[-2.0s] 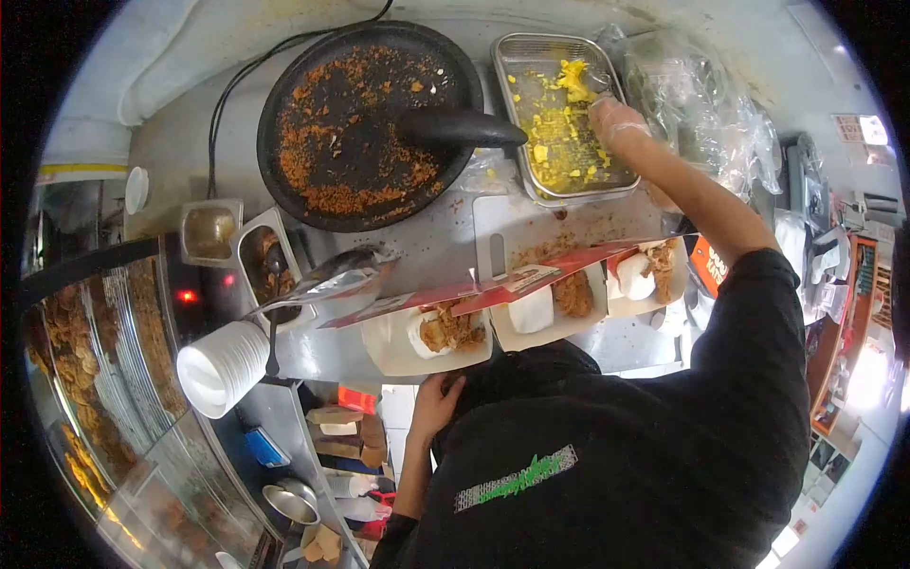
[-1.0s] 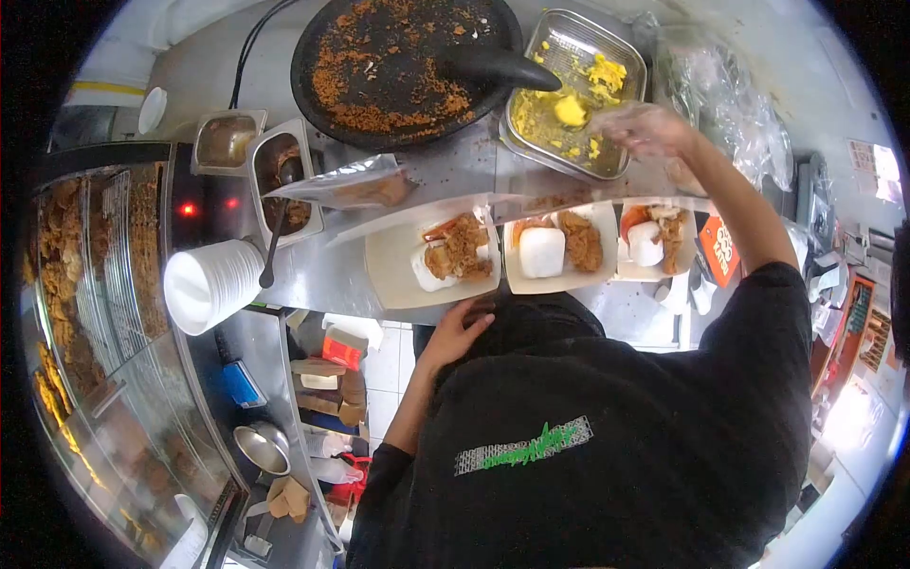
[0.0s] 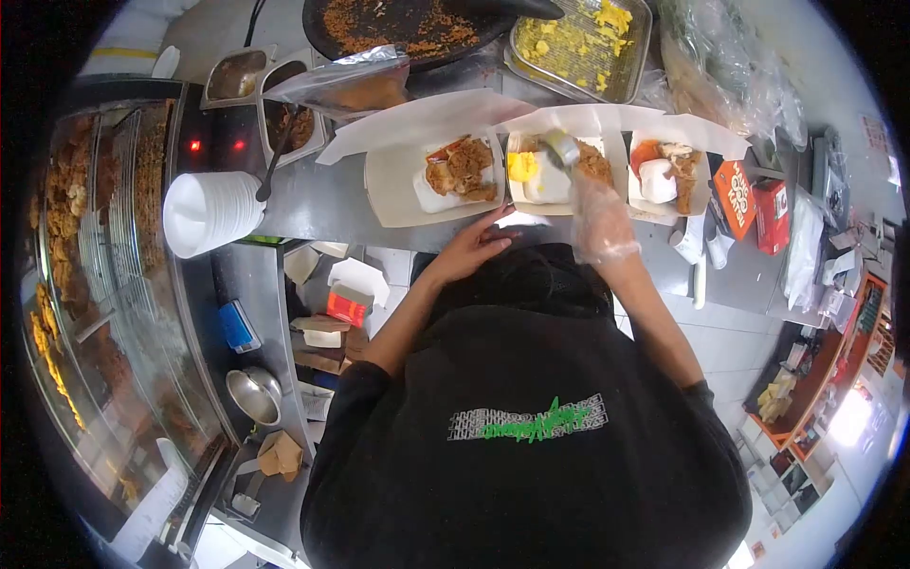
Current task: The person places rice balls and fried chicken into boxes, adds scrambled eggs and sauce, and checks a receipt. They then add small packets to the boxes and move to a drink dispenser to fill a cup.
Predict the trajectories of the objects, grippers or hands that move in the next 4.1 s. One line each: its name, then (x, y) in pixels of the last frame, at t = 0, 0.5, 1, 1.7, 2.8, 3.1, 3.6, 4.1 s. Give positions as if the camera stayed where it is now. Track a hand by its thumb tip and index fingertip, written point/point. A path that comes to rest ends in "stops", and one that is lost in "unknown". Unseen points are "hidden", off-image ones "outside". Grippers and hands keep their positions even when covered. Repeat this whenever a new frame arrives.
metal scoop: (563, 149) (536, 179) (627, 109) (605, 36) (605, 36) (605, 36) hidden hidden
left hand: (506, 244)/(504, 202) (506, 249)/(503, 206) (508, 245)/(504, 206) (377, 213)/(367, 193) (422, 348)/(418, 334) (473, 342)/(470, 335) (447, 338)/(448, 334) (683, 338)/(676, 332)
right hand: (575, 204)/(568, 182) (560, 223)/(554, 206) (677, 152)/(666, 133) (616, 210)/(612, 209) (743, 77)/(747, 71) (833, 182)/(837, 159) (639, 320)/(640, 307) (730, 409)/(731, 404)

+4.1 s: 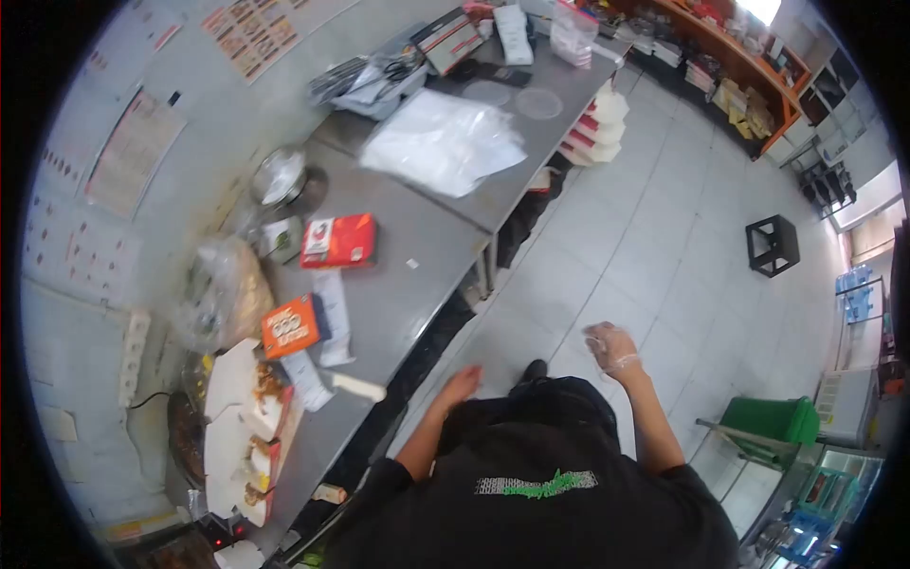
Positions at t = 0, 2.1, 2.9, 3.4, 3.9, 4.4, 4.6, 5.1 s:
long printed receipt strip: hidden outside outside outside (482, 4) (515, 45) (515, 45) hidden
left hand: (477, 374)/(479, 372) outside unknown
right hand: (589, 344)/(585, 335) (662, 99)/(658, 99) (654, 89)/(649, 90) (657, 99)/(652, 99) (654, 90)/(651, 92) (649, 94)/(645, 96) (629, 107)/(629, 108) (551, 216)/(548, 216)

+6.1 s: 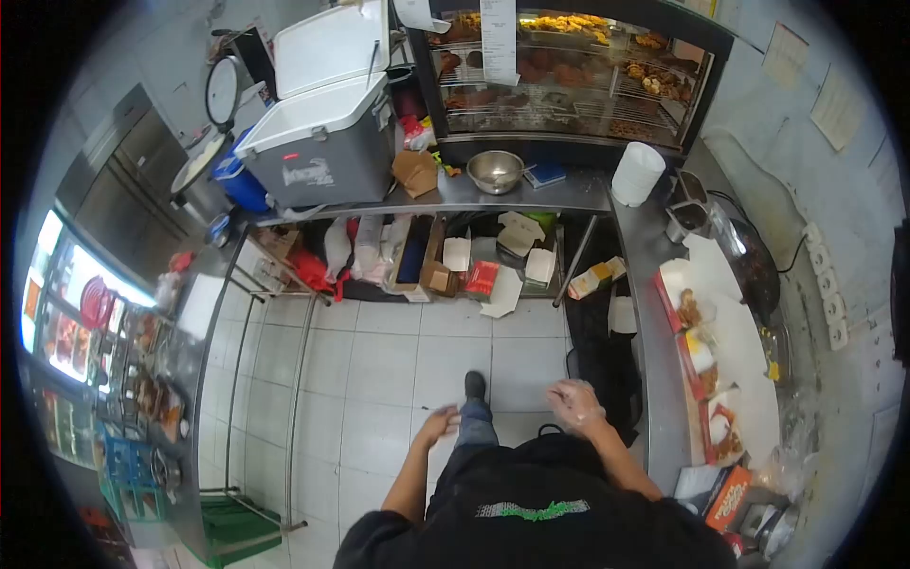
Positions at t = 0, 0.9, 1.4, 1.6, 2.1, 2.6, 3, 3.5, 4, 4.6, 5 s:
paper order receipt: (499, 43) (558, 27) (651, 344) (649, 351) (666, 353) stops
left hand: (453, 412)/(455, 405) (550, 3)/outside (631, 352)/(652, 347) (630, 358)/(652, 353) (655, 359)/(673, 355) (650, 361)/(665, 356) (657, 356)/(676, 350) (665, 362)/(678, 356) (641, 358)/(648, 361) stops
right hand: (551, 397)/(550, 394) (591, 362)/(587, 361) (683, 395)/(689, 398) (695, 370)/(702, 368) (695, 368)/(699, 366) (704, 366)/(706, 362) (705, 364)/(707, 365) (697, 364)/(699, 366) stops

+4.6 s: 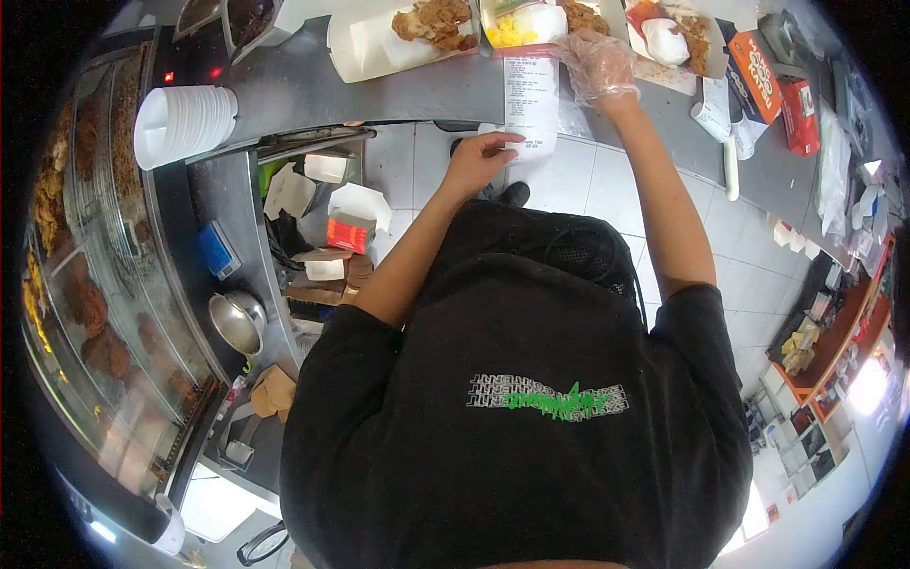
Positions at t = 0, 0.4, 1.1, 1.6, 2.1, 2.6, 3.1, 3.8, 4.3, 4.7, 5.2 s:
small packet of greens: hidden hidden hidden hidden hidden hidden (662, 82) (638, 91) (662, 11) stops
small packet of greens: hidden hidden hidden hidden hidden hidden (725, 92) (653, 116) (574, 97) (489, 131) (419, 130)
small clear packet of greens: hidden hidden hidden hidden hidden hidden (726, 111) (661, 132) (577, 115) (490, 145) (413, 145)
left hand: (515, 156)/(521, 141) (516, 154)/(523, 139) (480, 139)/(486, 133) (488, 143)/(487, 135) (513, 172)/(509, 160) (537, 163)/(535, 145) (721, 93)/(701, 63) (673, 121)/(653, 86) (576, 94)/(545, 54) (459, 123)/(453, 85) (366, 143)/(374, 94)
right hand: (563, 54)/(564, 43) (559, 51)/(563, 44) (614, 32)/(604, 24) unknown

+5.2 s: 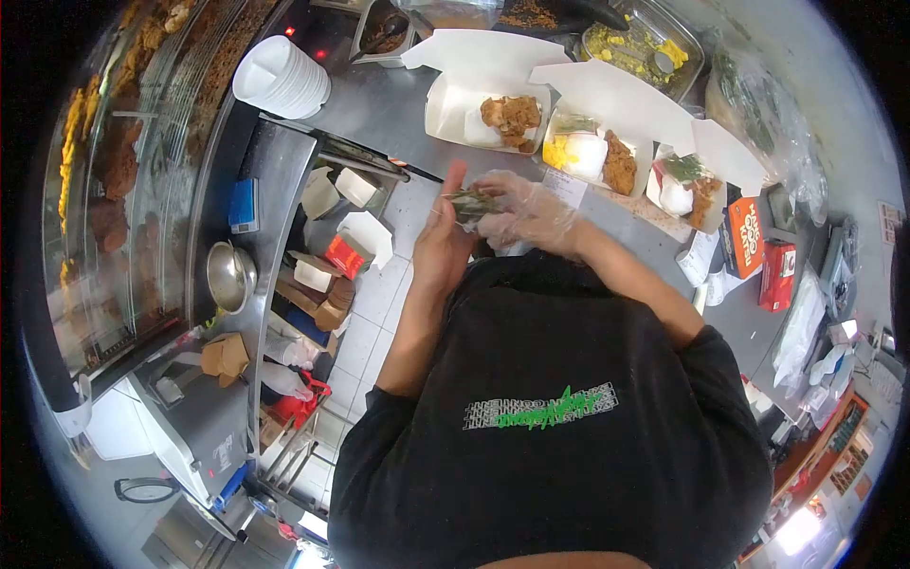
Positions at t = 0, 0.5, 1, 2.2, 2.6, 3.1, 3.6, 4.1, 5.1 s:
small packet of greens: (476, 202) (502, 105) (526, 96) hidden hidden hidden hidden hidden hidden
small clear packet of greens: (468, 211) (383, 180) (635, 224) hidden hidden hidden hidden hidden hidden
paper order receipt: hidden hidden hidden (74, 409) (74, 409) (76, 405) (85, 395) (84, 389) hidden
left hand: (441, 194)/(457, 161) (365, 176)/(372, 155) (596, 227)/(587, 168) (403, 304)/(398, 284) (115, 432)/(111, 434) (88, 420)/(86, 421) (105, 407)/(102, 407) (107, 404)/(102, 401) unknown
right hand: (488, 219)/(484, 190) (526, 118)/(513, 95) (662, 210)/(662, 195) (616, 142)/(617, 128) (337, 286)/(325, 287) (308, 307)/(300, 306) (302, 308)/(290, 307) (114, 408)/(102, 407) unknown

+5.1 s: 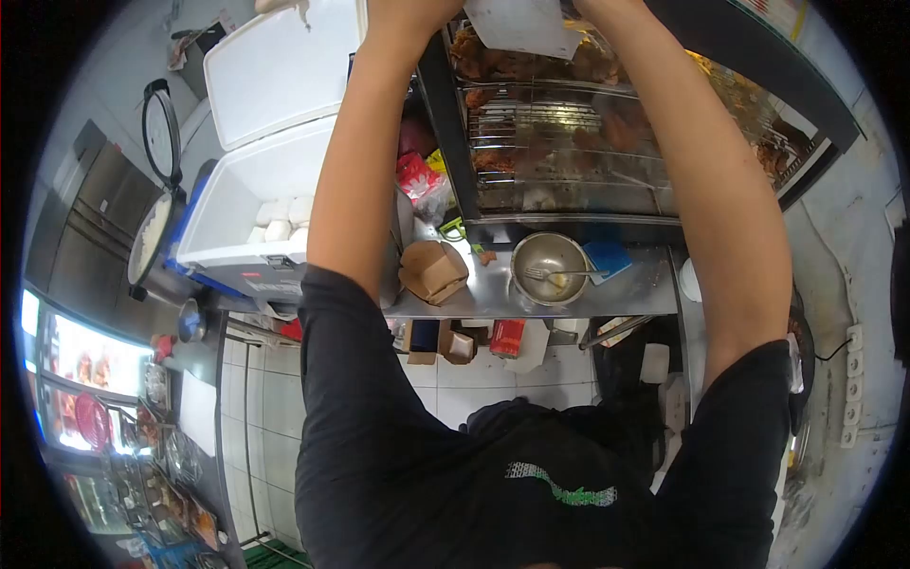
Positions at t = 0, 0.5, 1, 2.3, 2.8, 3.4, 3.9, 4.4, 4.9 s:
empty red and white takeout box: (488, 332) (488, 332) (488, 332) (484, 304) (479, 304) (481, 303) (469, 294) (485, 316) (510, 350)

